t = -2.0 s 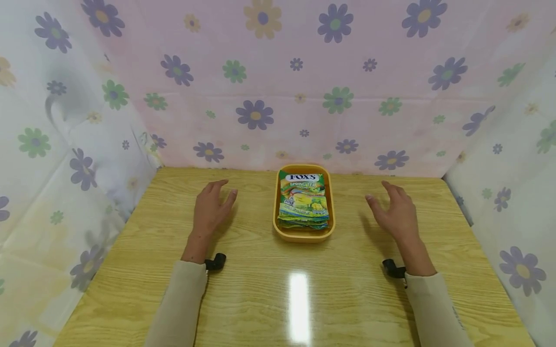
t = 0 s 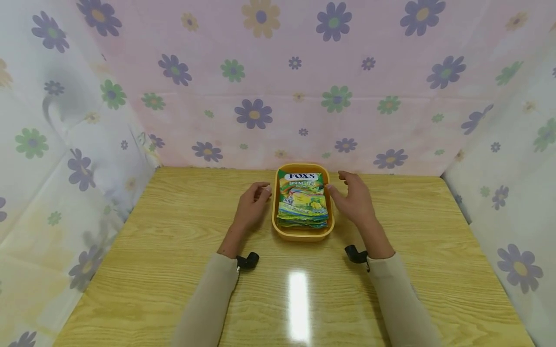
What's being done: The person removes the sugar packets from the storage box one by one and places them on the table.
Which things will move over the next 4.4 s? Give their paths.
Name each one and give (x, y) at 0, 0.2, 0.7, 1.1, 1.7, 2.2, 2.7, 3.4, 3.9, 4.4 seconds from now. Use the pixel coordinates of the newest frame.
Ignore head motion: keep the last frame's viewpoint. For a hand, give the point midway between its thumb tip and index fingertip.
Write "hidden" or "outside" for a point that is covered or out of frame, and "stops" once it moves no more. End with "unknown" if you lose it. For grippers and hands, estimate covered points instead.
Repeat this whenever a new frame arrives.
green Fox's candy packet: (302, 197) (302, 197) (302, 195) (301, 195) (301, 194) (300, 194) (301, 193) (310, 188) (324, 185) (337, 181)
right hand: (328, 179) (322, 179) (315, 182) (310, 183) (307, 184) (308, 184) (309, 183) (319, 178) (333, 174) (348, 171)

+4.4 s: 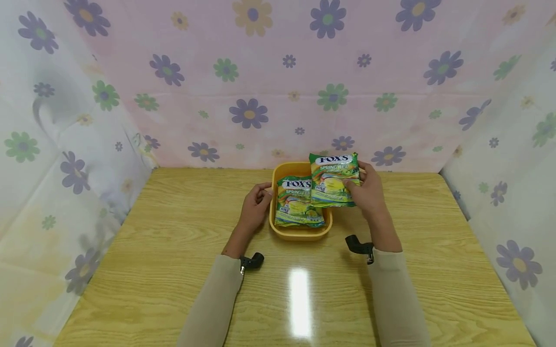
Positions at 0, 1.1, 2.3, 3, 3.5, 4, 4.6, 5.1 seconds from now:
green Fox's candy packet: (334, 180) (356, 183) (349, 192) stops
right hand: (345, 169) (367, 173) (359, 182) (362, 177) (348, 172) (329, 176) (303, 187) (302, 189)

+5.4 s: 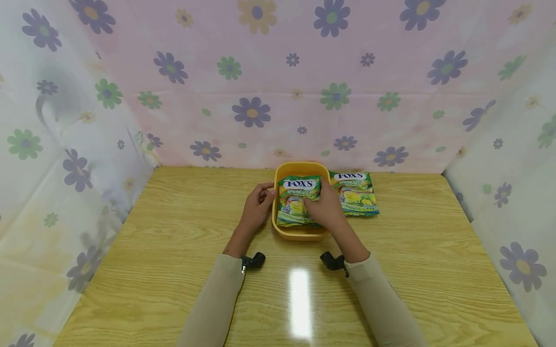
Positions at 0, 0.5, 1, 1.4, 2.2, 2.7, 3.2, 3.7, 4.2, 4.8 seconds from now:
green Fox's candy packet: (301, 200) (301, 199) (300, 198) (300, 196) (312, 189) (329, 186) (344, 186) (362, 183) (379, 185) (397, 187)
right hand: (308, 187) (308, 189) (307, 190) (308, 187) (325, 179) (342, 175) (359, 177) (379, 175) (395, 177) (412, 180)

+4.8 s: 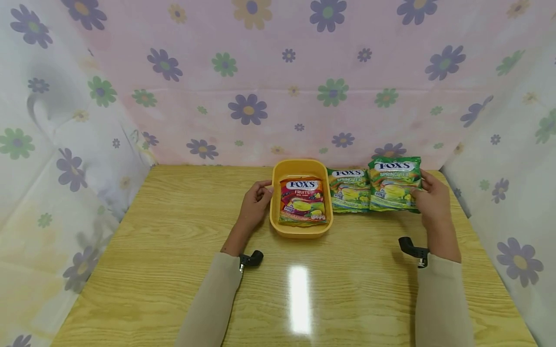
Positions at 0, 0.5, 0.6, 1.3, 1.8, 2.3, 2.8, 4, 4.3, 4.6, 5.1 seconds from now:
right hand: (409, 177) (417, 184) (417, 185) (414, 187) (414, 186) (410, 179) (388, 174) (334, 172) (321, 172) (309, 178) (295, 188)

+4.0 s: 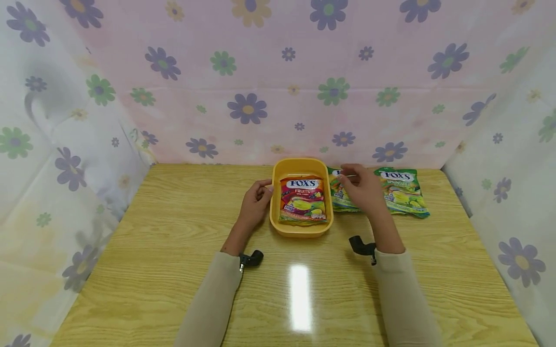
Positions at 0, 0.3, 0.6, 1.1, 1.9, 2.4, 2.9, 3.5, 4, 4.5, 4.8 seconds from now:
right hand: (334, 172) (321, 172) (310, 177) (295, 188) (298, 192) (298, 192) (299, 194) (304, 194) (302, 194) (305, 189) (307, 187)

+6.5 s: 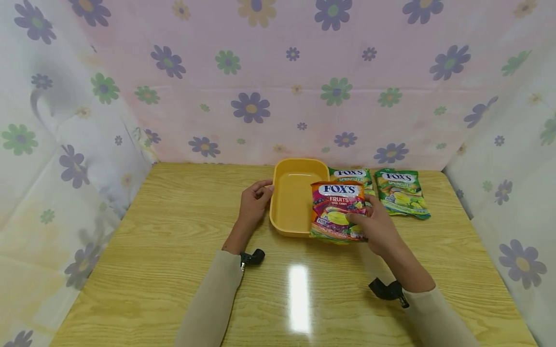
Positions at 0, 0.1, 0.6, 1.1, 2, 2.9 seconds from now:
red Fox's Fruits candy packet: (338, 212) (339, 215) (351, 226) (358, 232) (360, 242) (360, 246)
right hand: (348, 203) (350, 205) (356, 214) (359, 221) (357, 233) (363, 241)

